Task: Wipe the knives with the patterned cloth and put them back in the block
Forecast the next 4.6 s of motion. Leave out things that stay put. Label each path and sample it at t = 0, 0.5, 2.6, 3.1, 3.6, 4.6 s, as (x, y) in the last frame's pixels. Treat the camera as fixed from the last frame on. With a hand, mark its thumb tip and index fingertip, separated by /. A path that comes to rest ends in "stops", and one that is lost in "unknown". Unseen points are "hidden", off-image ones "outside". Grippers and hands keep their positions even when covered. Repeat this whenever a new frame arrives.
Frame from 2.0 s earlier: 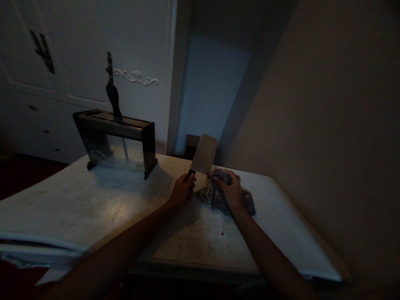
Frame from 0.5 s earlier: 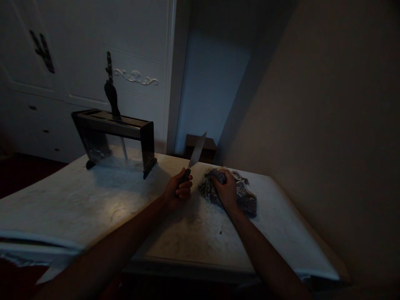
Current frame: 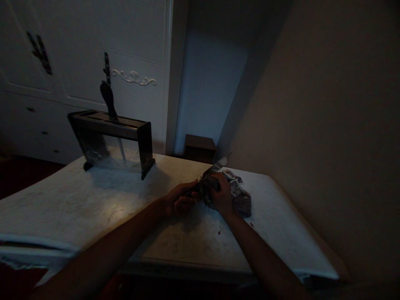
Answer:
cleaver with black handle: (208, 176) (208, 178) (203, 163) (203, 163) (199, 160) (197, 157)
left hand: (196, 181)/(192, 194) (199, 190)/(190, 199) (199, 184)/(194, 186) (199, 184)/(195, 186) (196, 181)/(193, 183) (192, 170)/(189, 179)
right hand: (207, 181)/(209, 179) (229, 169)/(231, 169) unknown

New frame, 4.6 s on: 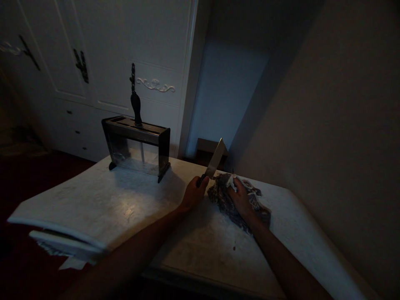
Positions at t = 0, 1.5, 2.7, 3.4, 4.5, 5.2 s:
cleaver with black handle: (212, 164) (240, 184) (230, 172) (220, 167) (227, 169) (214, 167)
patterned cloth: (239, 202) (237, 210) (237, 208) (236, 208) (235, 207) (234, 204)
left hand: (207, 177)/(204, 186) (221, 204)/(217, 192) (215, 194)/(211, 183) (212, 188)/(207, 182) (208, 192)/(208, 185) (208, 179)/(205, 184)
right hand: (226, 184)/(224, 181) (225, 191)/(220, 189) (222, 189)/(221, 188) (222, 190)/(221, 184) (224, 191)/(218, 180) (226, 185)/(224, 178)

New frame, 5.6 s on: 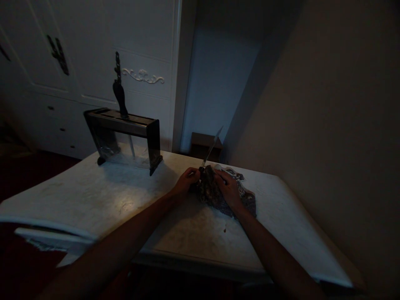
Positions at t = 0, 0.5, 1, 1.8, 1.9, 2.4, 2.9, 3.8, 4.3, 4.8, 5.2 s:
cleaver with black handle: (209, 153) (217, 153) (220, 155) (224, 157) (224, 157) (222, 159) (222, 160) (224, 160) (225, 157) (225, 159) (231, 165)
left hand: (203, 172)/(200, 174) (209, 181)/(204, 176) (206, 173)/(210, 176) (210, 183)/(209, 180) (210, 184)/(209, 180) (209, 183)/(205, 180) (213, 188)/(211, 183) (213, 196)/(214, 185) (208, 196)/(210, 184) (204, 196)/(206, 180) (202, 192)/(203, 185)
right hand: (215, 175)/(211, 171) (206, 180)/(204, 175) (202, 183)/(205, 171) (212, 180)/(215, 172) (213, 180)/(215, 172) (216, 179)/(219, 172) (217, 178)/(220, 172) (214, 177)/(217, 171) (209, 180)/(212, 172) (205, 184)/(210, 174) (203, 189)/(204, 178)

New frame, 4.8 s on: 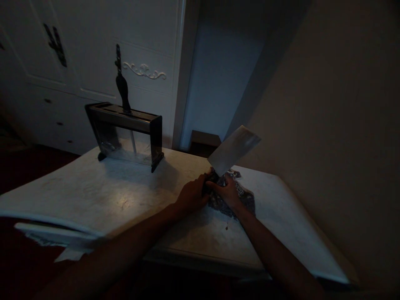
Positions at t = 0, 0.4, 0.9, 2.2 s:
cleaver with black handle: (227, 157) (234, 164) (215, 156) (207, 154)
left hand: (206, 194)/(208, 178) (204, 189)/(206, 182) (207, 172)/(204, 179) (196, 162)/(200, 176)
right hand: (207, 182)/(212, 172) (206, 187)/(206, 175) (207, 184)/(205, 174) (231, 166)/(222, 168)

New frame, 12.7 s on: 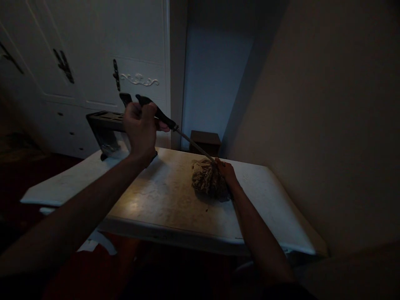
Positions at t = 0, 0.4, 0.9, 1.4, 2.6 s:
patterned cloth: (208, 178) (208, 170) stops
honing steel with black handle: (176, 128) (192, 147) (197, 160) (204, 165) (200, 166)
left hand: (152, 106)/(149, 110) (173, 141)/(169, 142) (186, 161)/(180, 161) (193, 172)/(189, 170) (188, 167)/(186, 170)
right hand: (215, 158)/(214, 168) (223, 154)/(215, 157) (221, 158)/(216, 157) (203, 171)/(208, 165) (208, 168)/(214, 163)

